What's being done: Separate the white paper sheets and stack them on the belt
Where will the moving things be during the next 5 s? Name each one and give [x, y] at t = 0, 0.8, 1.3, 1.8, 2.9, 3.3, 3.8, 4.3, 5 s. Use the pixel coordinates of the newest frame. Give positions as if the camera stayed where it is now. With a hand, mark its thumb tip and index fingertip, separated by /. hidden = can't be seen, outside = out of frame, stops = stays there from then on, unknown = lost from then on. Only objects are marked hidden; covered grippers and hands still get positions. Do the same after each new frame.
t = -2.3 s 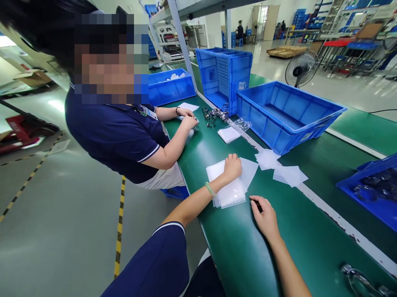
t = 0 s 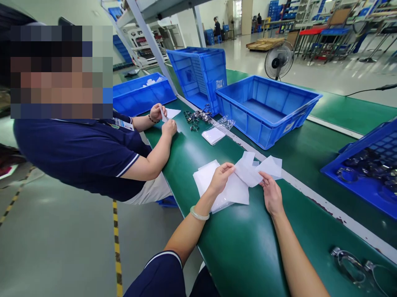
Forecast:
white paper sheet: [248, 173] [246, 180] [220, 185] [218, 190] [204, 179] stops
white paper sheet: [247, 158] [247, 158] [247, 158] [247, 158] [245, 160] [237, 155] [246, 167] [247, 180] [236, 171]
left hand: [236, 168]/[234, 169] [240, 180]/[243, 181] [202, 193]/[208, 191] [202, 187]/[208, 182] [244, 169]/[243, 163] [236, 164]/[236, 166] [237, 165]/[237, 167] [244, 173]/[251, 173] [230, 155]/[228, 159]
right hand: [271, 180]/[260, 173] [257, 179]/[257, 170] [222, 206]/[219, 201] [222, 214]/[225, 205] [253, 173]/[257, 164] [254, 173]/[256, 166] [258, 172]/[262, 164] [257, 172]/[257, 174] [255, 175]/[253, 170]

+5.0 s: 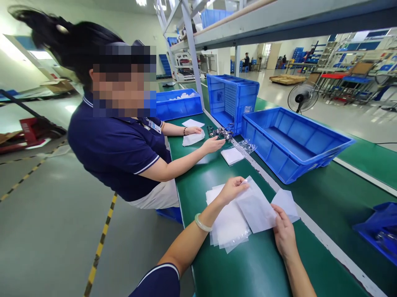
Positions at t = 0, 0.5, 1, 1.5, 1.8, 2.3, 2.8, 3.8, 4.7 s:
white paper sheet: [255, 205] [245, 190] [224, 207] [225, 213] stops
white paper sheet: [286, 205] [286, 205] [283, 207] [281, 204] [282, 202] [273, 242] [281, 252] [306, 261] [269, 217]
left hand: [251, 186]/[246, 188] [234, 173]/[230, 176] [231, 220]/[232, 221] [236, 224]/[232, 200] [236, 227]/[231, 202] [255, 260]/[255, 241] [279, 243]/[278, 244] outside/[308, 268] [253, 206]/[256, 206]
right hand: [276, 216]/[270, 207] [272, 213]/[271, 212] [269, 212]/[268, 211] [274, 212]/[284, 203] [281, 217]/[284, 209] [287, 261]/[286, 246] [296, 268]/[299, 254] [314, 272]/[307, 263] [327, 281]/[318, 269]

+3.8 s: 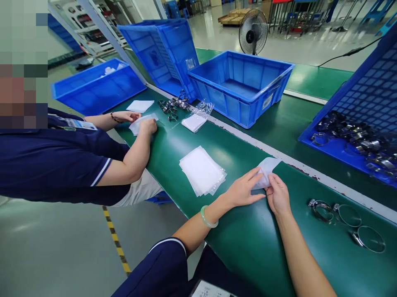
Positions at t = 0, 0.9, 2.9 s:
white paper sheet: [265, 172] [231, 154] [217, 169]
left hand: [264, 194]/[266, 175] [217, 152]/[220, 151] [255, 234]/[256, 230]

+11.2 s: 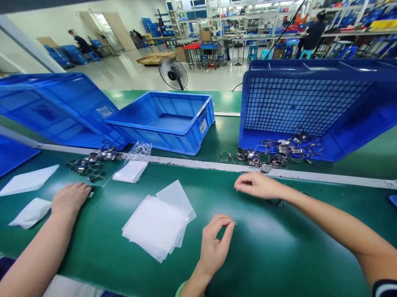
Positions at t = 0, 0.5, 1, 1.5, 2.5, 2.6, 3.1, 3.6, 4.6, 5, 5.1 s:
left hand: [231, 223]/[234, 228] [234, 216]/[236, 219] [236, 216]/[238, 219] [234, 215]/[237, 218] [231, 215]/[234, 216] [230, 214]/[232, 214] [224, 212]/[226, 219] stops
right hand: [239, 184]/[238, 188] [244, 132]/[245, 132] [242, 134]/[244, 134] [241, 133]/[244, 133] [240, 168]/[240, 170] [236, 192]/[238, 195] [232, 217]/[230, 218] [242, 140]/[244, 140] [244, 138]/[246, 138] [240, 138]/[242, 139] [240, 138]/[242, 139]

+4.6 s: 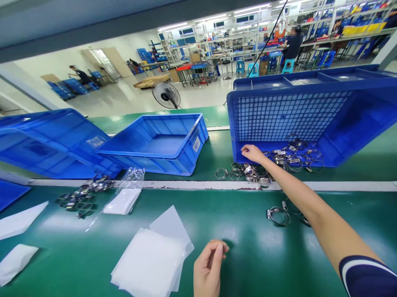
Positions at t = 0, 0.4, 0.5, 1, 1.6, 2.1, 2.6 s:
metal hose clamp: hidden hidden hidden hidden hidden [258, 164] [230, 234]
left hand: [221, 244]/[226, 254] [221, 244]/[226, 252] [221, 243]/[225, 252] [220, 246]/[225, 255] [219, 247]/[225, 256] [219, 250]/[226, 257] [228, 249]/[231, 244]
right hand: [238, 152]/[241, 151] [235, 152]/[237, 152] [234, 152]/[237, 152] [235, 152]/[238, 152] [240, 149]/[243, 148] [261, 159]/[259, 161] [230, 255]/[232, 249]

